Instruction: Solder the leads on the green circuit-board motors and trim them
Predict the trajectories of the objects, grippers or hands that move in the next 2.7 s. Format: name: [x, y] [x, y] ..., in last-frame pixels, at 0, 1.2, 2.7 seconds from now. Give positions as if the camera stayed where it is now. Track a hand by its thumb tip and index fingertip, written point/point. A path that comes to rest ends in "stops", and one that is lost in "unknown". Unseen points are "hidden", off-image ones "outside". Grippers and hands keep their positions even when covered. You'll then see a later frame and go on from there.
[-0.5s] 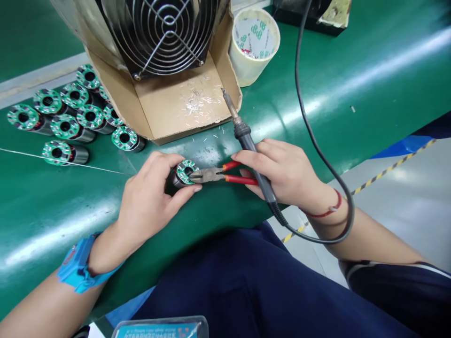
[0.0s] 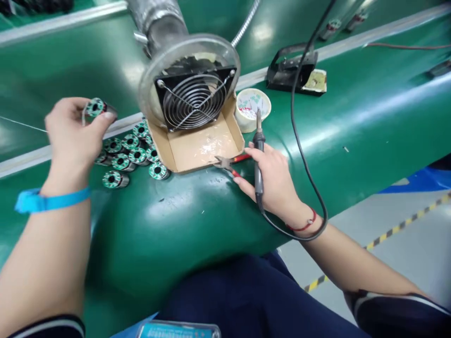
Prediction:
soldering iron: [259, 160] [300, 200] [230, 197]
thin solder wire: [25, 125] [41, 178] [105, 189]
green circuit-board motor: [99, 109] [45, 117] hidden
green circuit-board motor: hidden [119, 177] [209, 195]
left hand: [111, 120]/[96, 109] [139, 188]/[124, 166] [186, 199]/[187, 183]
right hand: [235, 175]/[242, 151] [266, 191]/[272, 161] [219, 196]/[201, 176]

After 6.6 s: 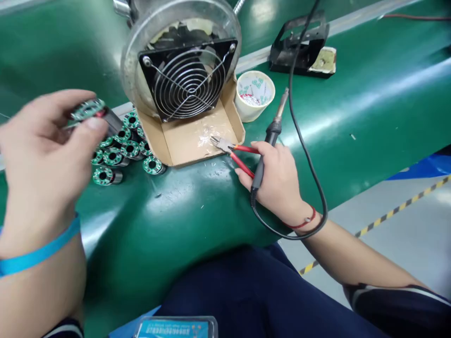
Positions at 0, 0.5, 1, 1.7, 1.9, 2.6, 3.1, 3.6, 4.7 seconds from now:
soldering iron: [266, 150] [286, 151] [289, 156] [253, 185] [247, 182] [221, 183] [278, 208] [299, 215] [305, 168]
thin solder wire: hidden outside outside [90, 206] [93, 206] [88, 196] [107, 177] [121, 174] [122, 187]
green circuit-board motor: hidden [48, 102] [38, 119] [38, 119] [38, 119] hidden hidden hidden hidden
green circuit-board motor: [106, 176] [106, 176] [105, 179] [217, 209] [215, 209] [209, 190] stops
right hand: [237, 168]/[248, 145] [260, 138]/[261, 112] [261, 148]/[267, 122] [221, 199]/[206, 158] [220, 195]/[202, 159] [206, 196]/[198, 170] [240, 199]/[236, 182] [251, 209]/[250, 201] [266, 162]/[267, 135]

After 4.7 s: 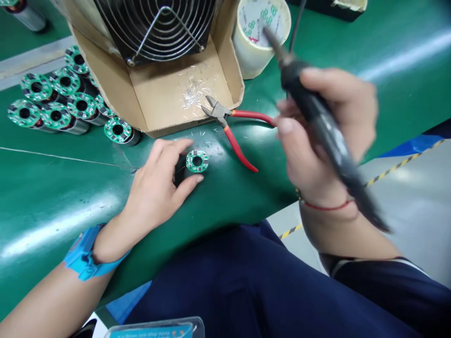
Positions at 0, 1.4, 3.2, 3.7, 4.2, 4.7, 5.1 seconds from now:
soldering iron: [324, 127] [270, 120] hidden [271, 112] [288, 109] [327, 193] [245, 159]
thin solder wire: [67, 159] [54, 153] hidden outside outside hidden hidden
green circuit-board motor: [195, 162] [187, 168] hidden hidden hidden hidden hidden
green circuit-board motor: [25, 11] hidden outside outside [8, 149] [139, 195] [204, 202]
green circuit-board motor: hidden hidden outside outside [1, 110] stops
left hand: [194, 174]/[192, 144] [188, 180]/[191, 151] outside outside [31, 157]/[6, 129] [157, 211]/[153, 174] [198, 216]/[206, 170]
right hand: [270, 123]/[276, 79] [235, 148]/[249, 115] unknown

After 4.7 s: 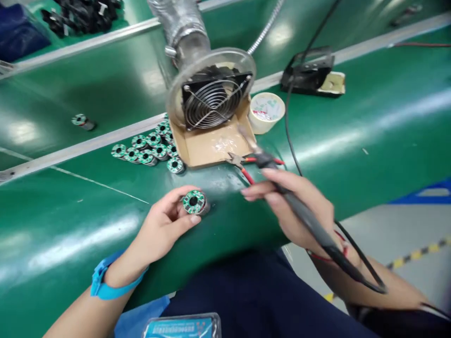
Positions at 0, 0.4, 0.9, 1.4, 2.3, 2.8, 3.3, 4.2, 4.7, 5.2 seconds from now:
soldering iron: [296, 205] [257, 186] [247, 188] [239, 193] [286, 215] [283, 209] [276, 197] [267, 183] [277, 157] [298, 196]
red-handled cutting pliers: [244, 164] [244, 164] [244, 164] [244, 164] [244, 164] [244, 164] [244, 164] [240, 195] [248, 159] [246, 163]
thin solder wire: [92, 181] [134, 191] [133, 183] [133, 170] [161, 166] [147, 184] [146, 183] [149, 183] [143, 182] [142, 178]
green circuit-board motor: [194, 202] [231, 209] [227, 202] [218, 186] [218, 186] [215, 189] [215, 188] [213, 192] [212, 189] [209, 188]
left hand: [202, 214]/[198, 192] [225, 224]/[232, 192] [221, 214]/[228, 191] [198, 195]/[197, 181] [204, 192]/[213, 187] [213, 195]/[217, 177] [213, 195]/[214, 175] [219, 201]/[211, 185] [214, 198]/[209, 180] [213, 196]/[206, 179]
right hand: [261, 199]/[259, 171] [234, 196]/[219, 168] [226, 198]/[220, 173] [229, 191]/[213, 173] [253, 212]/[250, 199] [251, 206]/[248, 198] unknown

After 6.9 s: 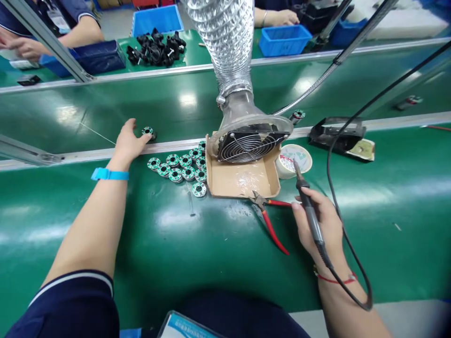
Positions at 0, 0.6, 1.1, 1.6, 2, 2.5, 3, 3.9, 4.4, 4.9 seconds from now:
soldering iron: [309, 208] [321, 224] [283, 246] [272, 239] [261, 240] [271, 238] [240, 238] [314, 280] [307, 281] [309, 262]
thin solder wire: [95, 132] [108, 169] [157, 201] [176, 215] [177, 215] [171, 202] [163, 201] [169, 194] [175, 195] [176, 195]
green circuit-board motor: [149, 133] [138, 138] [138, 138] hidden hidden hidden hidden hidden hidden hidden
green circuit-board motor: [154, 164] [157, 192] [229, 236] [239, 244] [236, 244] [234, 236] [226, 227] [232, 216] stops
left hand: [151, 136]/[140, 127] [158, 200]/[157, 186] [234, 251]/[237, 225] [240, 259]/[250, 231] [242, 260]/[250, 234] [238, 247]/[240, 228] [220, 240]/[220, 198] [212, 217]/[214, 219] [219, 218]/[223, 214] [223, 223]/[230, 207]
right hand: [292, 203]/[297, 189] [297, 208]/[306, 194] [253, 236]/[250, 214] [246, 235]/[238, 207] [241, 233]/[227, 210] [243, 238]/[240, 211] [226, 235]/[218, 215] [264, 254]/[266, 241] [261, 256]/[264, 247] [269, 243]/[269, 237]

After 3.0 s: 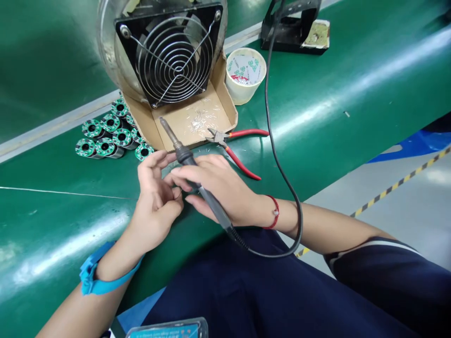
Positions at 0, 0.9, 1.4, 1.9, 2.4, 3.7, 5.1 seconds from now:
soldering iron: [204, 190] [279, 196] [273, 201] [271, 182] [286, 144] [254, 165] [278, 125]
red-handled cutting pliers: [228, 141] [228, 141] [228, 141] [228, 141] [228, 141] [227, 168] [225, 147]
thin solder wire: [67, 193] [91, 179] [102, 177] [109, 176] [107, 176] [101, 176] outside
green circuit-board motor: [189, 185] [194, 172] [194, 172] [193, 171] [192, 171] [189, 177] [46, 91]
green circuit-board motor: hidden hidden hidden hidden hidden [76, 110] [51, 177]
left hand: [184, 202]/[166, 157] [172, 181]/[175, 183] [179, 180]/[183, 173] [189, 182]/[190, 163] [189, 183]/[184, 156] [192, 185]/[182, 165] [76, 181]/[65, 169]
right hand: [188, 194]/[169, 178] [232, 194]/[229, 180] [227, 197]/[227, 188] [230, 182]/[230, 175] [252, 142]/[252, 117] [236, 170]/[235, 156] [252, 118]/[254, 96]

